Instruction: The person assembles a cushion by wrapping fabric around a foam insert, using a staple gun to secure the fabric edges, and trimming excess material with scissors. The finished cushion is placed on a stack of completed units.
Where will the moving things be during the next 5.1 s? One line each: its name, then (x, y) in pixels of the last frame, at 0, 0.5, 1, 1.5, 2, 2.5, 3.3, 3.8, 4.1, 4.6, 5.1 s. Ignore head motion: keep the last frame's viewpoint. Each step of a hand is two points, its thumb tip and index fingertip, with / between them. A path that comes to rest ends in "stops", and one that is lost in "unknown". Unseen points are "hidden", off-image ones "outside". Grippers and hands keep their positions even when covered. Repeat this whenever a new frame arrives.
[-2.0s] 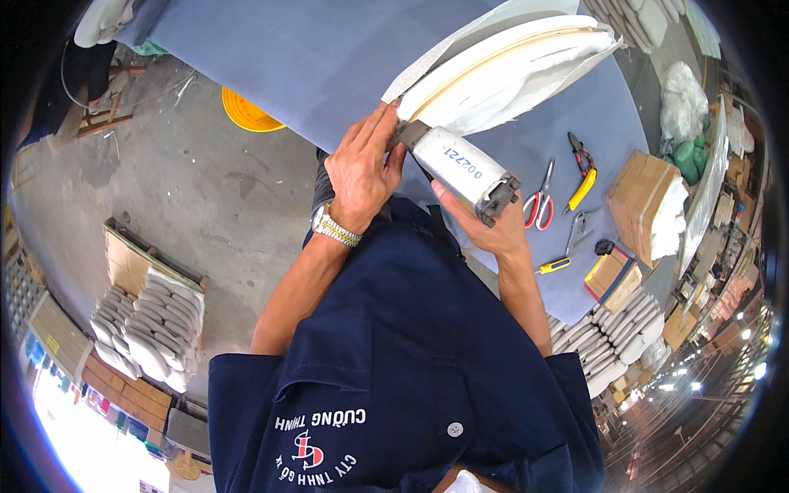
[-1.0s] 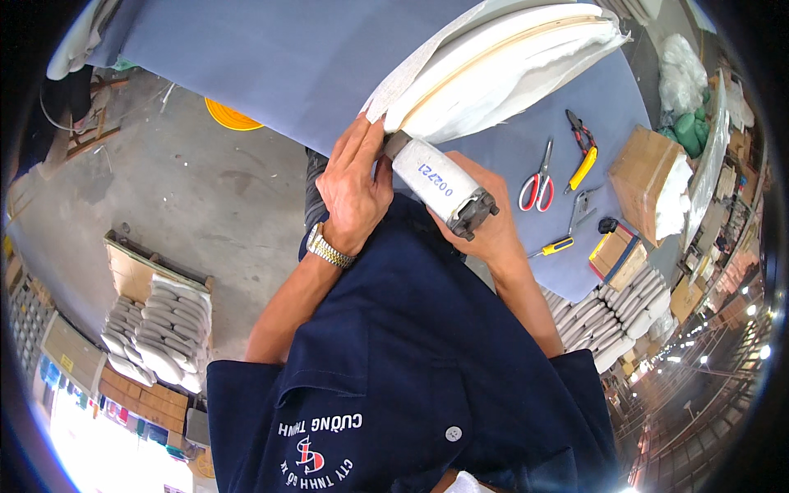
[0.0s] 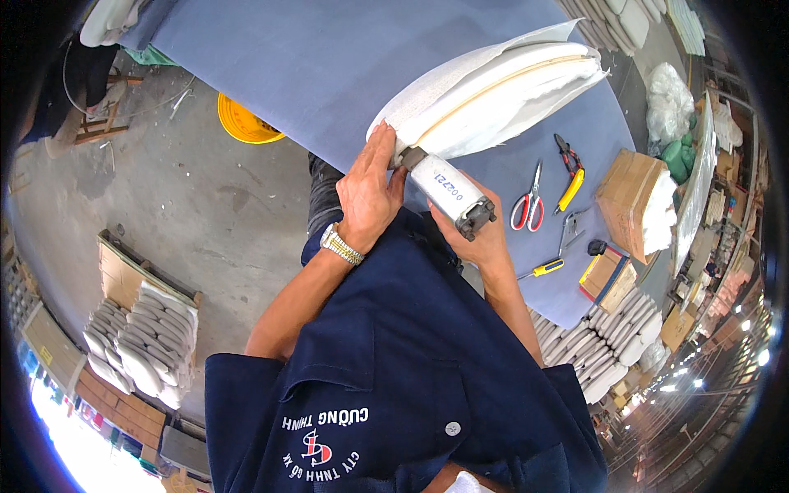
grey fabric-covered foam cushion: (487, 95) (493, 104) (496, 112) (487, 123) (482, 130) (511, 106) (431, 78) (430, 73) (424, 74) (413, 73) (421, 65)
silver pneumatic staple gun: (448, 192) (491, 223) (482, 215) stops
left hand: (395, 170)/(387, 127) (421, 173)/(386, 124) (428, 188)/(410, 133) (433, 205)/(427, 149) (433, 112)/(417, 104) (474, 111)/(486, 63) (341, 114)/(362, 50) (343, 110)/(375, 42) (437, 77)/(466, 25) (507, 54)/(505, 14) (332, 95)/(353, 27)
right hand: (429, 205)/(435, 180) (470, 237)/(482, 224) (493, 173)/(485, 165) (488, 158)/(483, 183) (513, 163)/(509, 160) (513, 149)/(508, 139) (459, 88)/(449, 101) (486, 82)/(465, 91) (471, 85)/(462, 93) stops

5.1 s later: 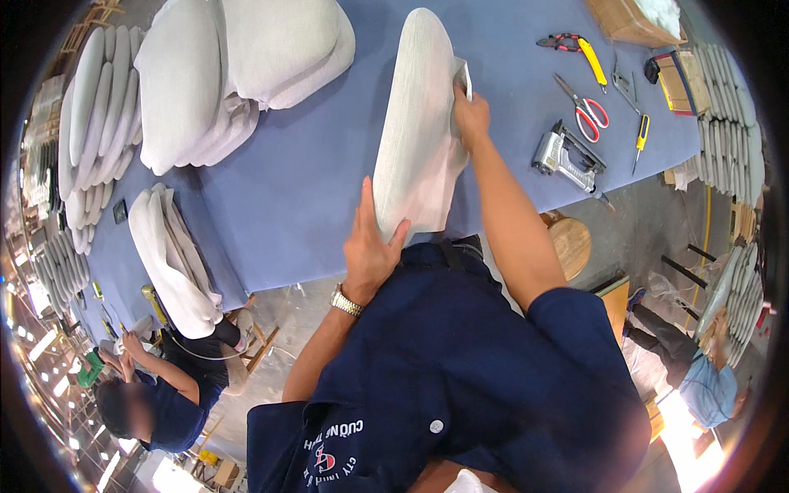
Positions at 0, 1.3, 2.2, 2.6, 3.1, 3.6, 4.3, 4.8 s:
grey fabric-covered foam cushion: (419, 129) (425, 133) (417, 146) (428, 148) (389, 163) (385, 171) stops
left hand: (406, 223)/(361, 177) (439, 137)/(396, 71) (348, 191)/(366, 183) (363, 206)/(368, 200) (405, 241)/(378, 228) (405, 241)/(380, 228) (400, 236)/(372, 227) (389, 234)/(359, 220)
right hand: (454, 85)/(458, 94) (455, 122)/(449, 137) (468, 193)/(460, 210) (378, 219)/(417, 233) (362, 214)/(397, 228) (372, 220)/(410, 242) (371, 215)/(411, 232) (369, 213)/(406, 229)

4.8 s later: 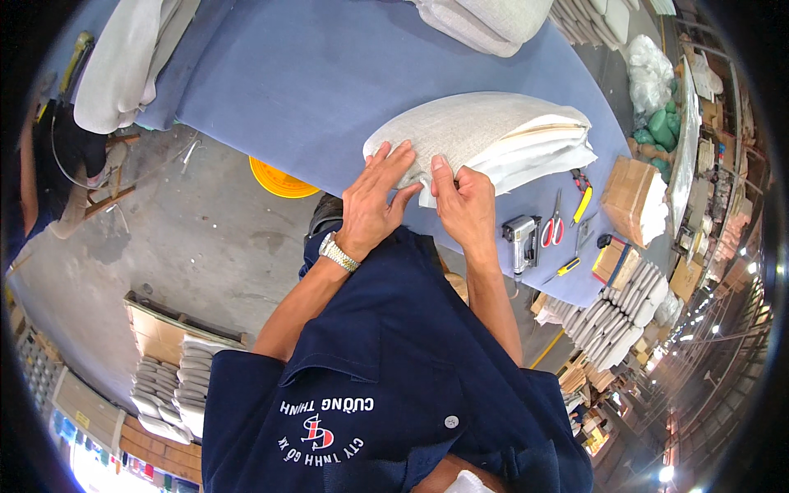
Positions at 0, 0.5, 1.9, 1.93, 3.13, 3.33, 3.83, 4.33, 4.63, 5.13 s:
grey fabric-covered foam cushion: (481, 142) (487, 119) (483, 135) (484, 135) (488, 142) (487, 140) (486, 138) (493, 130) (494, 133) (490, 136)
silver pneumatic staple gun: (521, 240) (521, 240) (521, 240) (521, 240) (463, 230) (462, 229) (456, 226) (445, 210) (442, 214) (435, 217)
left hand: (415, 185)/(413, 152) (414, 161)/(412, 131) (397, 167)/(387, 132) (397, 167)/(387, 131) (411, 193)/(419, 142) (414, 197)/(417, 144) (401, 206)/(420, 144) (394, 182)/(398, 135) (390, 181)/(404, 136) (384, 184)/(402, 138)
right hand: (433, 157)/(437, 195) (431, 136)/(437, 171) (507, 246)/(528, 235) (505, 247)/(527, 235) (447, 243)/(458, 198) (447, 241)/(457, 196) (436, 236)/(446, 190) (429, 222)/(443, 173) (427, 223)/(442, 176) (418, 231)/(432, 176)

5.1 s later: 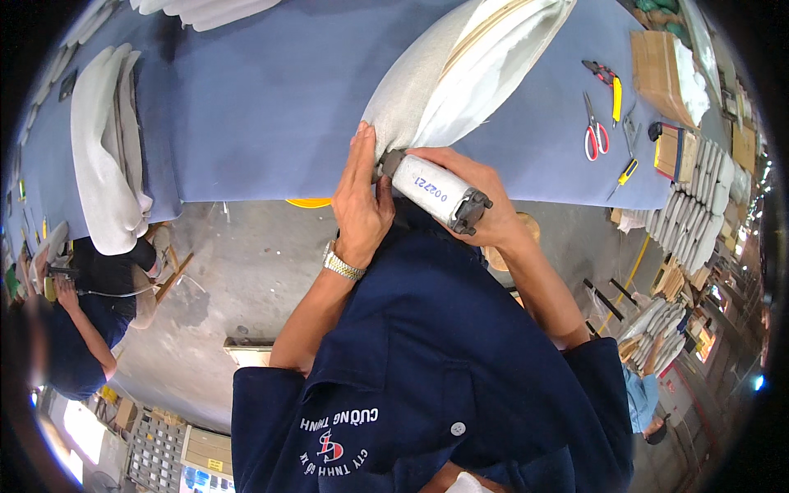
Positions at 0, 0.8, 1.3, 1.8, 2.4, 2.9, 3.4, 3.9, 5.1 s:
grey fabric-covered foam cushion: (462, 74) (467, 67) (463, 91) (478, 92) (513, 156) (558, 157) (548, 160) (548, 163) (535, 150)
silver pneumatic staple gun: (435, 191) (512, 174) (550, 143) (550, 143) (550, 143) (550, 143) (550, 143) (550, 143) (615, 169)
left hand: (380, 173)/(367, 124) (400, 162)/(364, 125) (409, 196)/(390, 155) (409, 204)/(396, 166) (425, 293)/(402, 246) (540, 116)/(524, 85) (569, 121)/(551, 86) (559, 132)/(549, 86) (559, 141)/(562, 97)
right hand: (425, 212)/(414, 150) (504, 195)/(510, 149) (570, 103)/(573, 96) (543, 62)/(537, 69) (581, 128)/(575, 136) (576, 127)/(571, 137) (571, 131)/(562, 142) (577, 134)/(567, 141) (612, 184)/(620, 149)

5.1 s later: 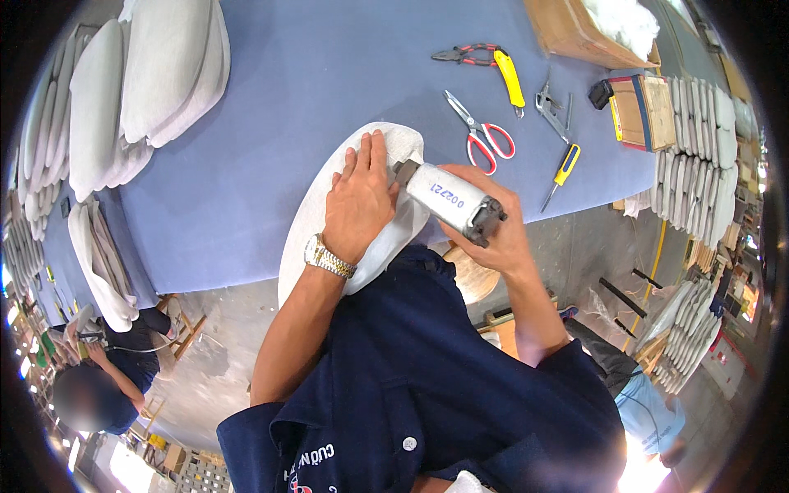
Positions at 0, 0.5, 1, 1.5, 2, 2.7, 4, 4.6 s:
silver pneumatic staple gun: (449, 201) (439, 208) (443, 209) (438, 193) (428, 200) (430, 210) (428, 203) (425, 223)
left hand: (393, 184)/(374, 133) (386, 190)/(371, 132) (387, 188)/(376, 124) (391, 193)/(373, 124) (375, 193)/(352, 144) (377, 198)/(356, 145) (365, 179)/(355, 141) (370, 208)/(344, 156)
right hand: (442, 225)/(443, 171) (429, 222)/(431, 178) (426, 220)/(425, 172) (429, 212)/(424, 170) (420, 217)/(422, 173) (419, 228)/(417, 178) (415, 217)/(414, 183) (414, 236)/(411, 190)

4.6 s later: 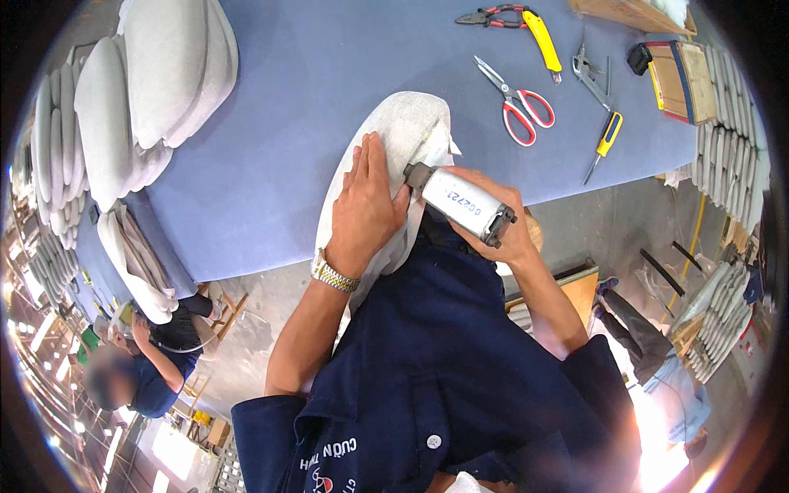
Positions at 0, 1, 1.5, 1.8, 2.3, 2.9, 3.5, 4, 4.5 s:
silver pneumatic staple gun: (461, 203) (459, 207) (454, 220) (453, 213) (445, 204) (447, 220) (446, 226) (441, 228) (435, 225)
left hand: (403, 187)/(371, 134) (404, 191)/(376, 133) (404, 193)/(372, 135) (413, 191)/(387, 122) (378, 180)/(366, 139) (396, 205)/(358, 155) (393, 208)/(359, 156) (389, 210)/(355, 156) (395, 199)/(360, 149)
right hand: (450, 218)/(445, 169) (444, 226)/(438, 176) (443, 238)/(436, 187) (438, 227)/(430, 183) (435, 219)/(427, 175) (437, 234)/(429, 188) (435, 240)/(428, 195) (429, 244)/(423, 199) (431, 243)/(417, 200)

